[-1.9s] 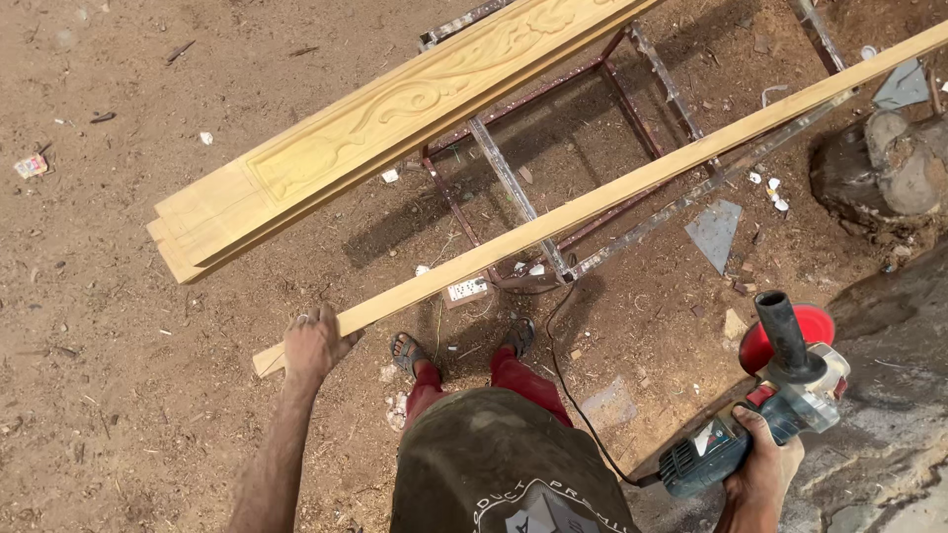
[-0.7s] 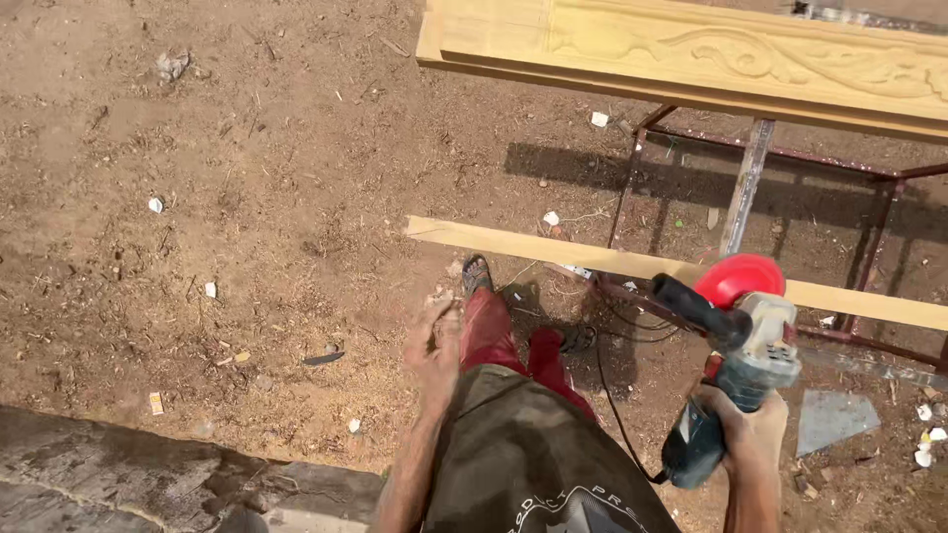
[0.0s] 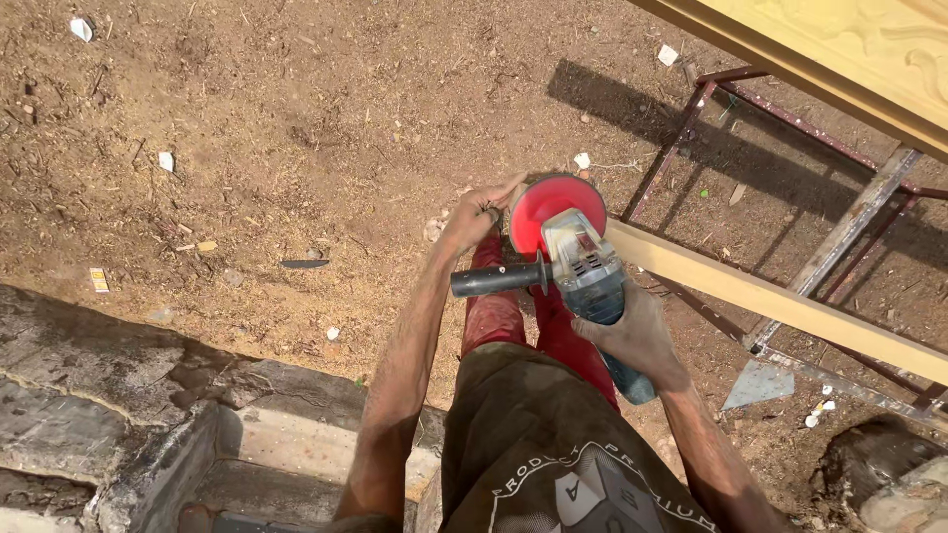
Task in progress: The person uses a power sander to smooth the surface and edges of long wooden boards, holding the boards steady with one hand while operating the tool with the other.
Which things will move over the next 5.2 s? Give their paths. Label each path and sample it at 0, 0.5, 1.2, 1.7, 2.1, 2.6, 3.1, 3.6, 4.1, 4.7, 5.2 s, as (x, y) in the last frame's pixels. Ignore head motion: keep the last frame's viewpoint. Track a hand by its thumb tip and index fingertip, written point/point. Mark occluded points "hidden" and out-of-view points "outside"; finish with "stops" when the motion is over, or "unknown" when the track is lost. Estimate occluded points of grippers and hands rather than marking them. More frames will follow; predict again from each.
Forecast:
angle grinder with red sanding disc: (578, 269) (597, 271) (579, 254) (619, 278) (579, 267) (609, 267) (601, 285) (676, 329) (697, 337) (724, 335) (784, 345)
long plain wooden board: (733, 286) (736, 280) (728, 275) (727, 275) (725, 272) (732, 277) (741, 283) (745, 294) (766, 299) (784, 294) (736, 262)
left hand: (493, 218)/(522, 179) (491, 223)/(522, 177) (494, 217)/(522, 179) (492, 219)/(522, 176) (494, 215)/(521, 176) (504, 208)/(520, 185) (495, 210)/(518, 171) (483, 185)/(509, 183) (519, 199)/(518, 185) (443, 144)/(451, 152) (401, 108)/(401, 122)
right hand: (574, 322)/(598, 287) (598, 328)/(614, 292) (573, 308)/(591, 269) (610, 335)/(635, 297) (581, 323)/(601, 271) (602, 328)/(626, 282) (599, 346)/(619, 294) (667, 383)/(685, 351) (674, 384)/(689, 367) (716, 385)/(731, 357) (763, 393)/(779, 366)

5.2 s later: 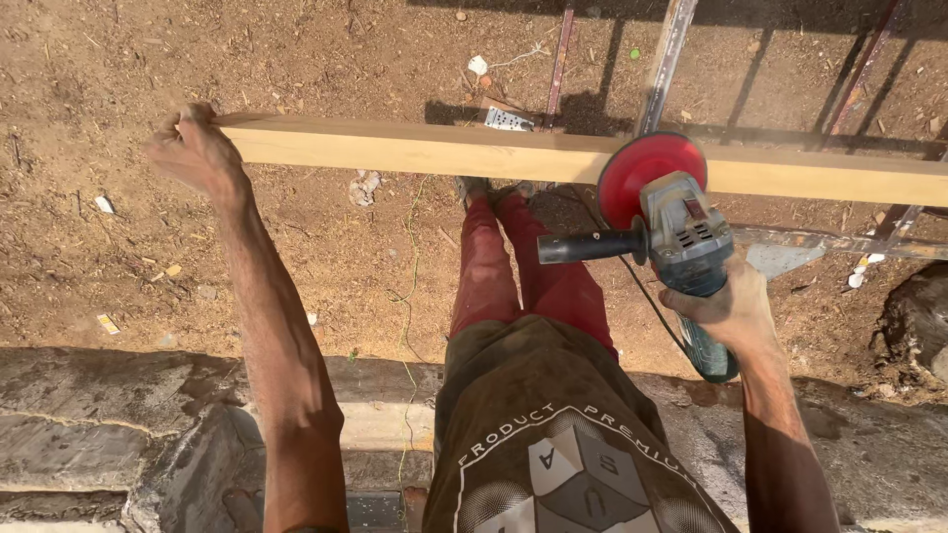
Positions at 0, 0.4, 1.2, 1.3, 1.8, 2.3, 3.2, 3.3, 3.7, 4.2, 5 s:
angle grinder with red sanding disc: (681, 237) (559, 210) (578, 212) (595, 220) (685, 239) (783, 260) (767, 205) (802, 215) (853, 232) (931, 257) (861, 235)
long plain wooden board: (578, 158) (565, 150) (559, 145) (553, 151) (540, 167) (571, 163) (639, 155) (645, 161) (675, 163) (687, 170) (696, 173)
left hand: (187, 104)/(203, 118) (220, 102)/(239, 114) (192, 81)/(208, 101) (165, 74)/(175, 99) (118, 107)/(135, 103) unknown
right hand: (663, 299)/(683, 262) (556, 270)/(575, 227) (577, 278)/(600, 234) (594, 286)/(615, 240) (680, 303)/(698, 258) (768, 320)/(785, 287) (765, 270)/(783, 220) (803, 280)/(816, 226) (860, 298)/(873, 239) (920, 319)/(932, 289) (869, 293)/(879, 244)

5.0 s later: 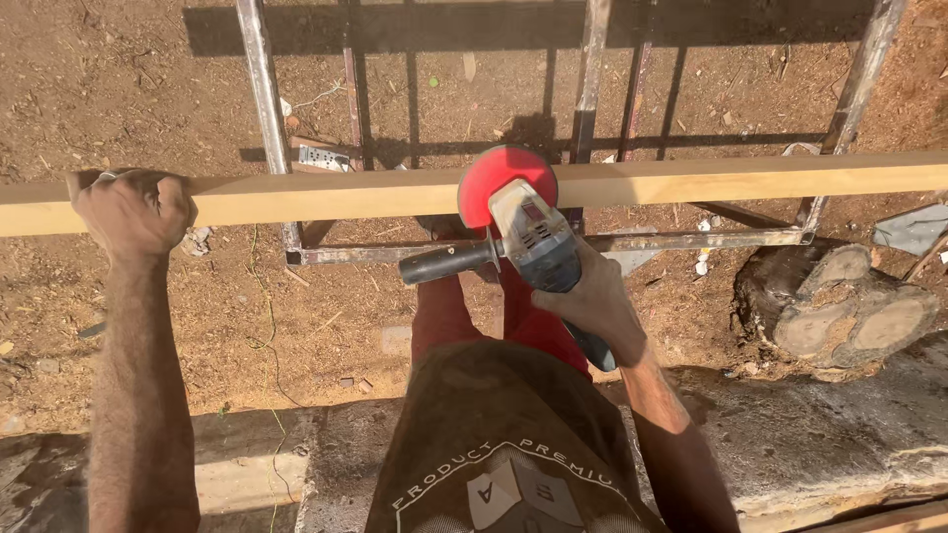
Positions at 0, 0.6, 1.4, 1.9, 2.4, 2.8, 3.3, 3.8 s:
angle grinder with red sanding disc: (532, 237) (653, 223) (739, 220) (810, 210) (688, 183) (708, 196) (818, 201) (838, 190)
long plain wooden board: (452, 191) (518, 172) (570, 169) (579, 161) (562, 159) (580, 160) (581, 159) (597, 144)
left hand: (155, 179)/(168, 187) (362, 139)/(341, 187) (411, 135)/(398, 176) (394, 128)/(380, 170) (395, 125)/(389, 163) (397, 124)/(389, 165) (365, 128)/(355, 171) (593, 233)/(573, 207)
right hand: (541, 293)/(556, 242) (665, 282)/(674, 235) (760, 275)/(759, 214) (814, 266)/(817, 227) (696, 249)/(703, 208) (723, 254)/(726, 198) (809, 254)/(817, 227) (815, 245)/(811, 224)

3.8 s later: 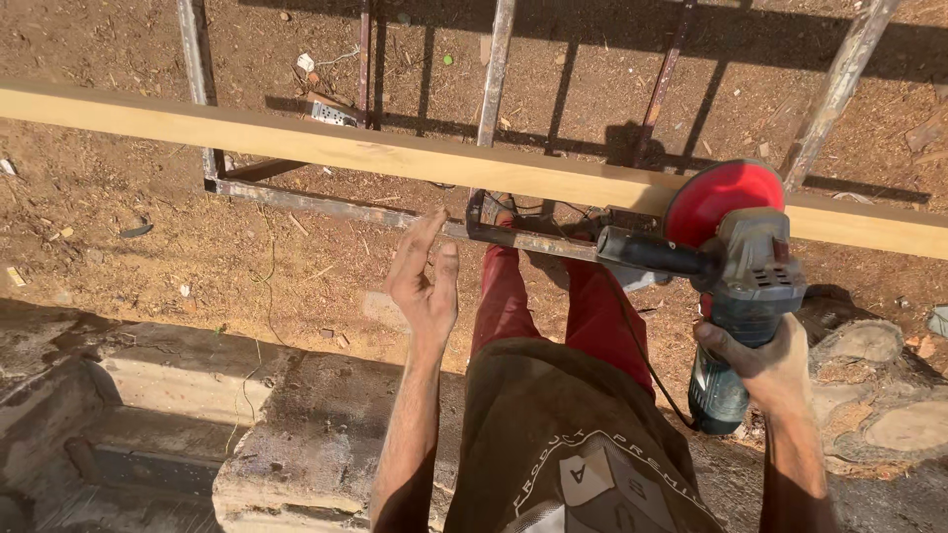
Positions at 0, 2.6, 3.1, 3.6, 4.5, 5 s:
angle grinder with red sanding disc: (745, 278) (521, 229) (580, 260) (687, 292) (685, 294) (762, 305)
long plain wooden board: (474, 166) (472, 161) (508, 182) (539, 193) (559, 191) (591, 194)
left hand: (449, 252)/(440, 222) (105, 80)/(111, 98) (108, 72)/(134, 80) (150, 109)/(146, 117) (246, 130)/(186, 134) (240, 111)/(218, 116)
right hand: (699, 329)/(715, 307) (517, 271)/(559, 237) (578, 302)/(611, 269) (691, 335)/(708, 310) (684, 329)/(693, 318) (768, 340)/(769, 326)

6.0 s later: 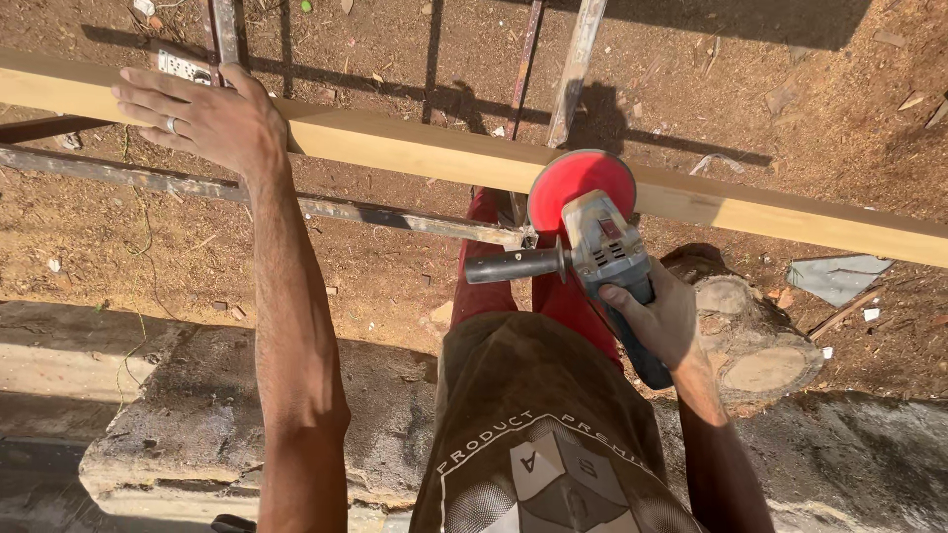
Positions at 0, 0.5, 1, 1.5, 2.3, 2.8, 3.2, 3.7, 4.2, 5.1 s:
angle grinder with red sanding disc: (601, 249) (549, 226) (650, 255) (771, 270) (795, 265) (733, 240) (777, 261) (882, 312) (902, 333) outside
long plain wooden board: (474, 158) (454, 146) (527, 167) (578, 178) (599, 177) (584, 162) (584, 168) (623, 199) (556, 199) (588, 198)
left hand: (219, 59)/(135, 81) (211, 41)/(103, 53) (218, 60)/(116, 76) (342, 75)/(249, 91) (406, 51)/(304, 66) (410, 47)/(299, 54) (352, 58)/(238, 49) (430, 84)/(337, 57) (398, 99)/(354, 145) (526, 224)/(509, 157)
right hand: (605, 289)/(624, 261) (546, 273)/(577, 244) (652, 302)/(673, 271) (782, 312)/(782, 283) (798, 303)/(794, 284) (742, 288)/(754, 258) (785, 307)/(790, 280) (884, 339)/(855, 328) (911, 362)/(871, 353) outside

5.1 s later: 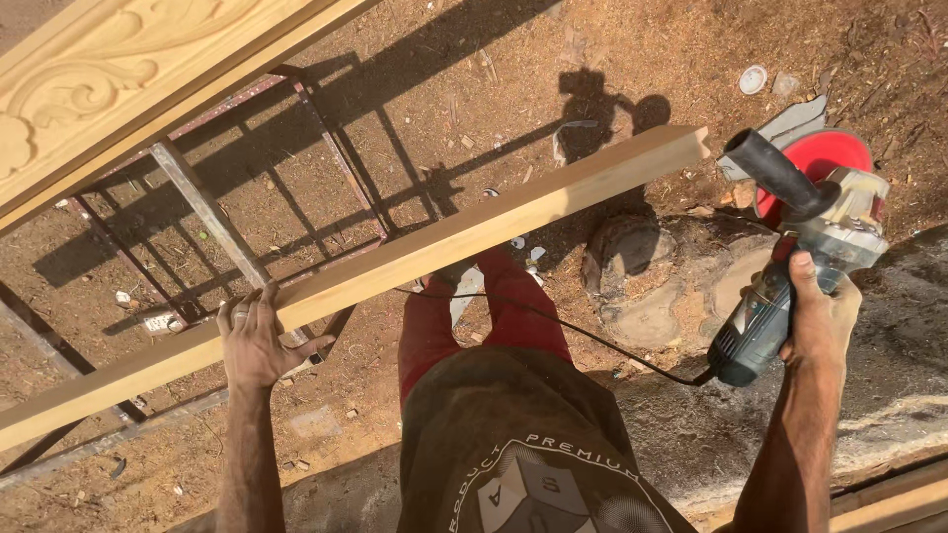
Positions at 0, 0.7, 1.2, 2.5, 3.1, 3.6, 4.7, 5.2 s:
angle grinder with red sanding disc: (812, 244) (643, 228) (362, 285) (299, 303) (421, 266) (486, 261) (409, 276) (543, 164)
long plain wooden board: (363, 275) (250, 305) (170, 322) (184, 312) (195, 289) (297, 259) (291, 305) (291, 305)
left hand: (300, 333)/(263, 294) (271, 318)/(225, 290) (85, 303)/(46, 327) (80, 302)/(53, 320) (85, 291)/(32, 320) (96, 298)/(40, 338) (152, 360)/(111, 357) (208, 326)/(137, 335)
right hand: (801, 254)/(794, 252) (619, 291)/(632, 265) (382, 340)/(385, 297) (318, 351)/(317, 294) (431, 322)/(444, 280) (476, 321)/(493, 285) (416, 347)/(433, 287) (537, 219)/(538, 199)

